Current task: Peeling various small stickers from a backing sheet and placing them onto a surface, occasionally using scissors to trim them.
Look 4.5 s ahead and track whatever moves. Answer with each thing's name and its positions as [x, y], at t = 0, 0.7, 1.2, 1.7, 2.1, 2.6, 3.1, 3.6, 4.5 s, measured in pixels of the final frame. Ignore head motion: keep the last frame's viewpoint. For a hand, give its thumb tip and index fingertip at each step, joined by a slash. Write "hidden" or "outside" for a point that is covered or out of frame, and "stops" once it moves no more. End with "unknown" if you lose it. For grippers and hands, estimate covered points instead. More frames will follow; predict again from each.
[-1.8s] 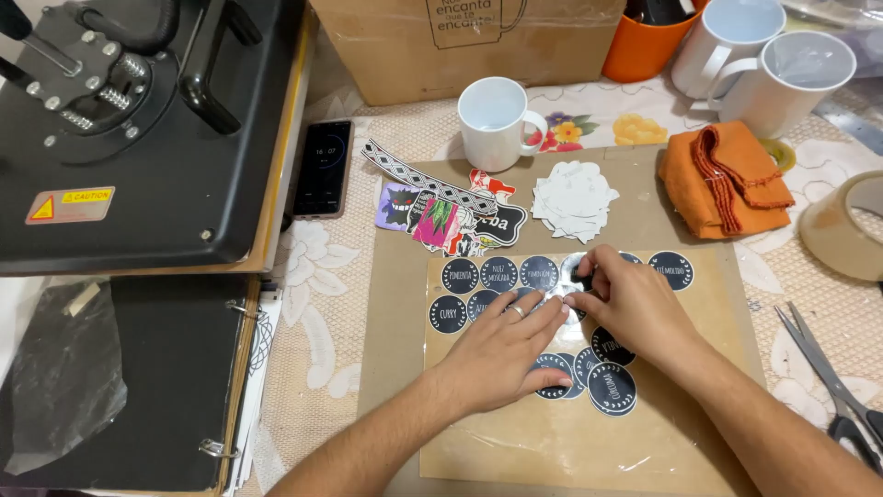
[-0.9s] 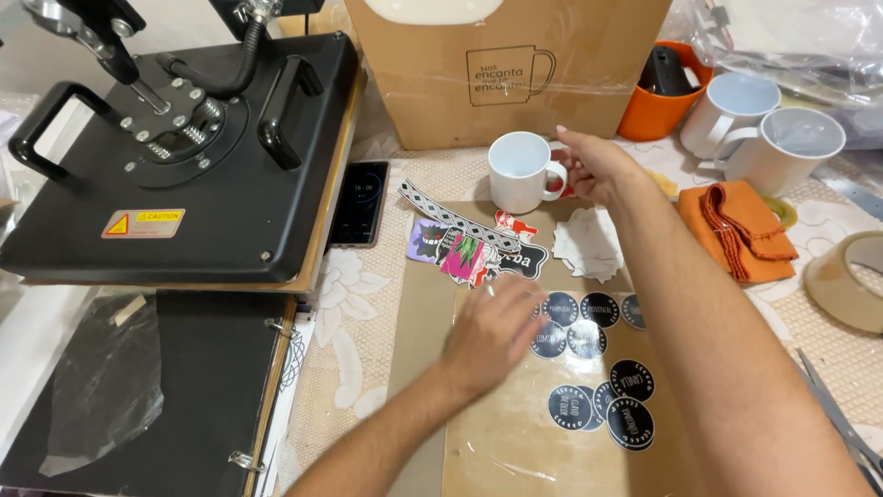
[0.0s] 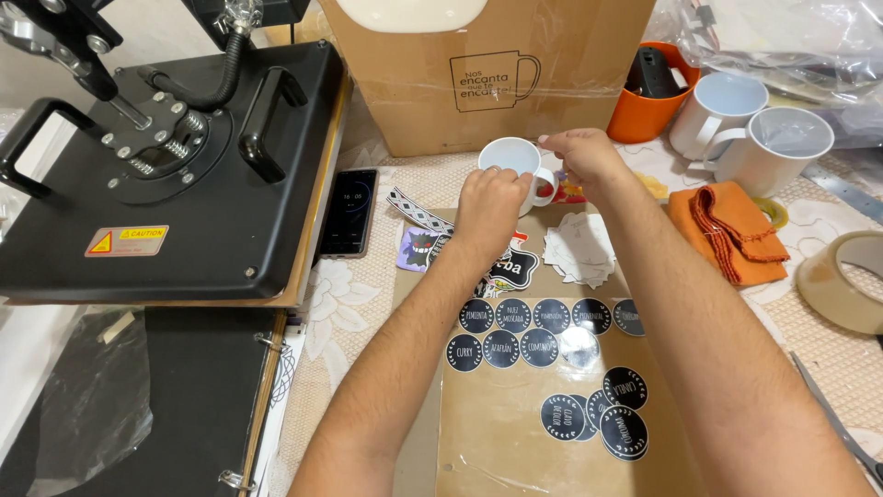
black-handled scissors: [835, 421] [835, 421] [835, 421] [860, 462] outside outside [760, 480] [722, 448] [864, 494]
small strip of clear tape: [537, 146] [615, 235] [645, 317] [697, 363] [728, 423] [710, 420] [706, 415] [681, 358] hidden
left hand: [514, 188]/[526, 183] [617, 262]/[611, 237] [640, 324]/[644, 305] [675, 374]/[682, 361] [708, 422]/[712, 419] [699, 420]/[709, 414] [682, 406]/[702, 411] [696, 394]/[714, 383] [548, 419]/[546, 345]
right hand: [542, 143]/[544, 147] [646, 241]/[625, 225] [799, 407]/[797, 368] outside/[882, 437] outside outside/[683, 484] [672, 454]/[702, 463] [701, 442]/[715, 414] [645, 425]/[625, 379]

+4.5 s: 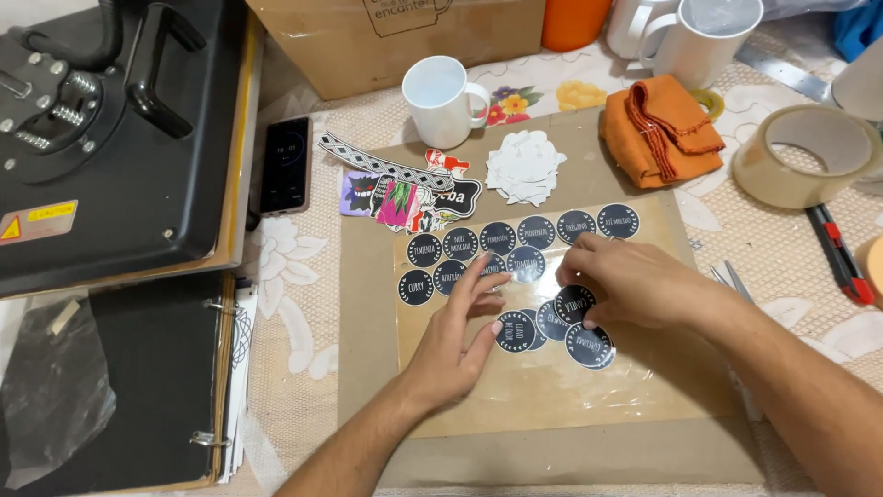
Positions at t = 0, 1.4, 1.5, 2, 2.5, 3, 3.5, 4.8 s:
round black CANELA sticker: [575, 304] [577, 376] [579, 375] [580, 367] [577, 376] [559, 297] [572, 244] [561, 262]
left hand: [493, 325]/[484, 257] [516, 489]/[547, 386] [530, 491]/[559, 385] [555, 453]/[565, 442] [553, 346]/[464, 300] [543, 289]/[505, 206] [509, 242]/[499, 184] [531, 285]/[559, 234]
right hand: [590, 321]/[571, 283] [614, 413]/[594, 398] [618, 412]/[596, 394] [613, 407]/[593, 390] [619, 399]/[602, 384] [589, 285]/[583, 278] [584, 243]/[596, 214] [574, 257]/[597, 233]

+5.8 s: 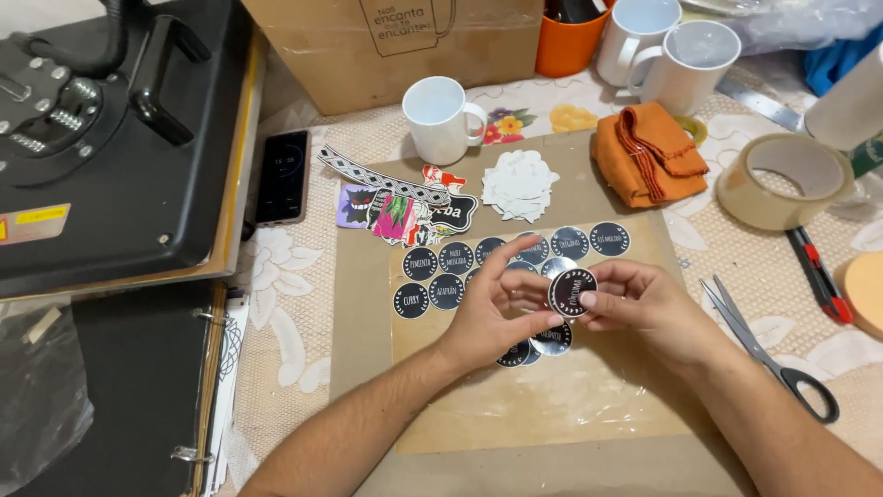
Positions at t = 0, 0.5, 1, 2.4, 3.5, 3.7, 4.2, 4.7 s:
round black CÚRCUMA sticker: [573, 293] [545, 284] [597, 355] [573, 338] [596, 273] stops
left hand: [561, 323]/[539, 240] [524, 295]/[509, 240] [532, 293]/[553, 279] [563, 325]/[560, 319] [563, 289]/[575, 280] [577, 298]/[583, 281] [598, 324]/[595, 275] [609, 330]/[605, 271]
right hand: [583, 303]/[579, 287] [606, 286]/[611, 288] [652, 378]/[630, 359] [594, 360]/[594, 347] [613, 266]/[621, 242] [617, 266]/[621, 241] [634, 240]/[652, 225] [647, 227]/[654, 227]

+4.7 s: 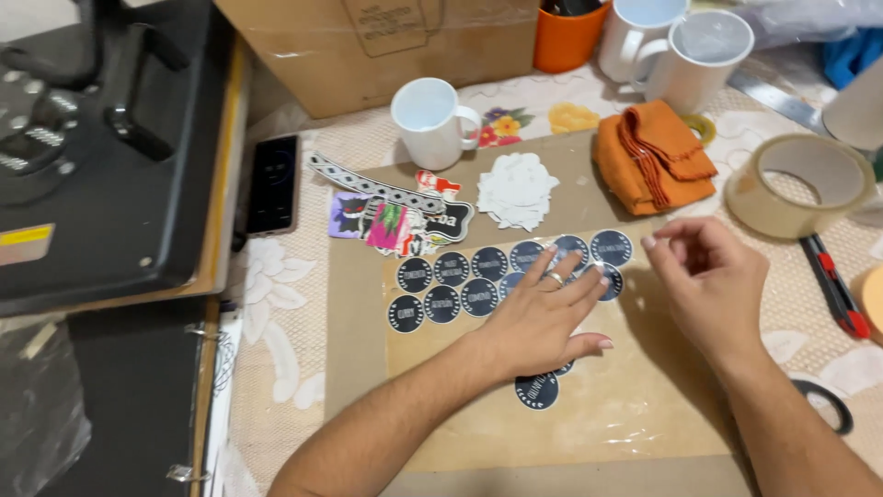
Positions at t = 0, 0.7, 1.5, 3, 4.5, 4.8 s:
small strip of clear tape: hidden hidden hidden [526, 225] [532, 272] [530, 276]
left hand: [610, 345]/[606, 281] [433, 150]/[436, 131] [429, 133]/[441, 127] [473, 255]/[472, 242] [452, 334]/[460, 332] [450, 342]/[462, 333]
right hand: [650, 238]/[658, 239] [467, 67]/[472, 98] [446, 71]/[451, 83] [580, 213]/[576, 212] [564, 282]/[581, 160] [558, 283]/[578, 161]

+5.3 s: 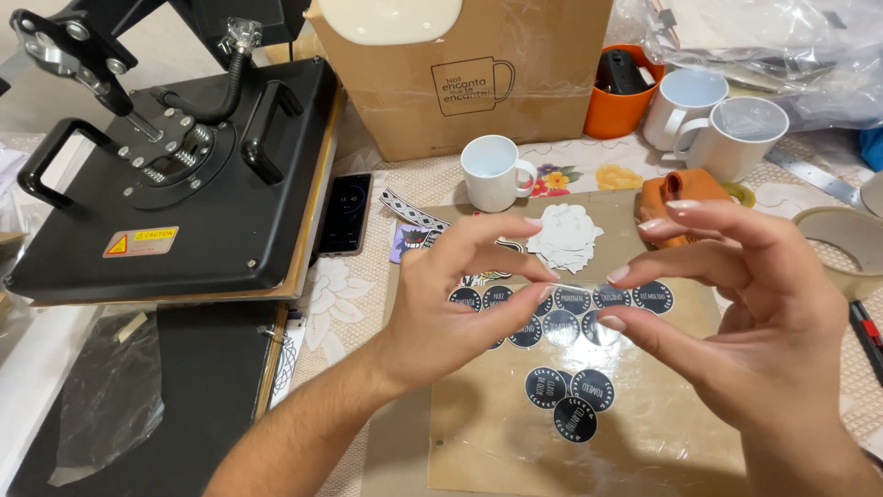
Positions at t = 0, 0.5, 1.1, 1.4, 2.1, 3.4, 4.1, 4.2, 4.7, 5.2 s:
black-handled scissors: hidden hidden hidden hidden hidden [792, 446] [833, 438] [825, 439] [667, 436] [676, 427]
small strip of clear tape: [582, 286] [574, 283] [581, 292] [589, 279] [437, 143] [510, 247] [605, 334] [615, 344] [644, 355] [651, 353]
left hand: [548, 291]/[531, 232] [545, 280]/[545, 267] [558, 326]/[558, 232] [570, 287]/[570, 264] [422, 193]/[421, 156] [479, 265]/[478, 246] [584, 340]/[587, 325] [593, 345]/[596, 327] [624, 356]/[619, 345] [632, 354]/[624, 343]
right hand: [604, 324]/[684, 217] [635, 311]/[621, 299] [611, 300]/[702, 222] [615, 298]/[687, 195] [552, 181]/[549, 175] [715, 324]/[730, 287] [855, 491]/[873, 436] [817, 485]/[835, 431] [610, 463]/[632, 421] [617, 441]/[654, 441]

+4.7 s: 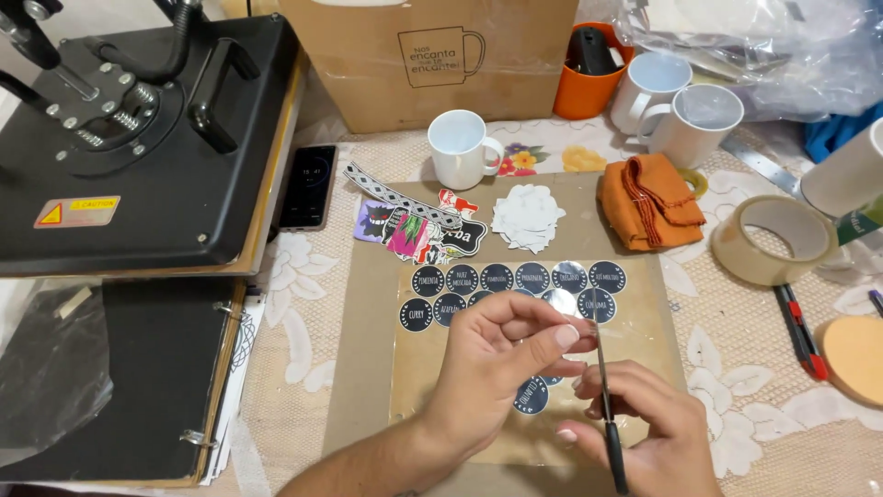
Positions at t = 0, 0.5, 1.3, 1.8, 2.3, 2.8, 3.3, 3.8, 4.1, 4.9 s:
black-handled scissors: [607, 407] [616, 399] [662, 378] [714, 392] stops
round black CILANTRO sticker: [530, 395] [530, 395] [530, 395] [529, 389] [524, 390] [534, 421] [546, 414] [554, 417] [558, 383] [637, 305]
left hand: [571, 333]/[567, 322] [579, 331]/[573, 320] [542, 328]/[526, 279] [479, 338]/[461, 288] [513, 446]/[468, 331] outside/[505, 422] outside/[537, 425] [483, 464]/[520, 424] [551, 398]/[454, 310] [594, 320]/[615, 260]
right hand: [556, 432]/[579, 394] [564, 411]/[597, 411] [656, 409]/[666, 372] [530, 428]/[540, 369] [548, 402]/[542, 400] [568, 458]/[559, 444] [585, 441]/[566, 422] [582, 446]/[566, 427] [575, 389]/[576, 382] [651, 309]/[657, 286]

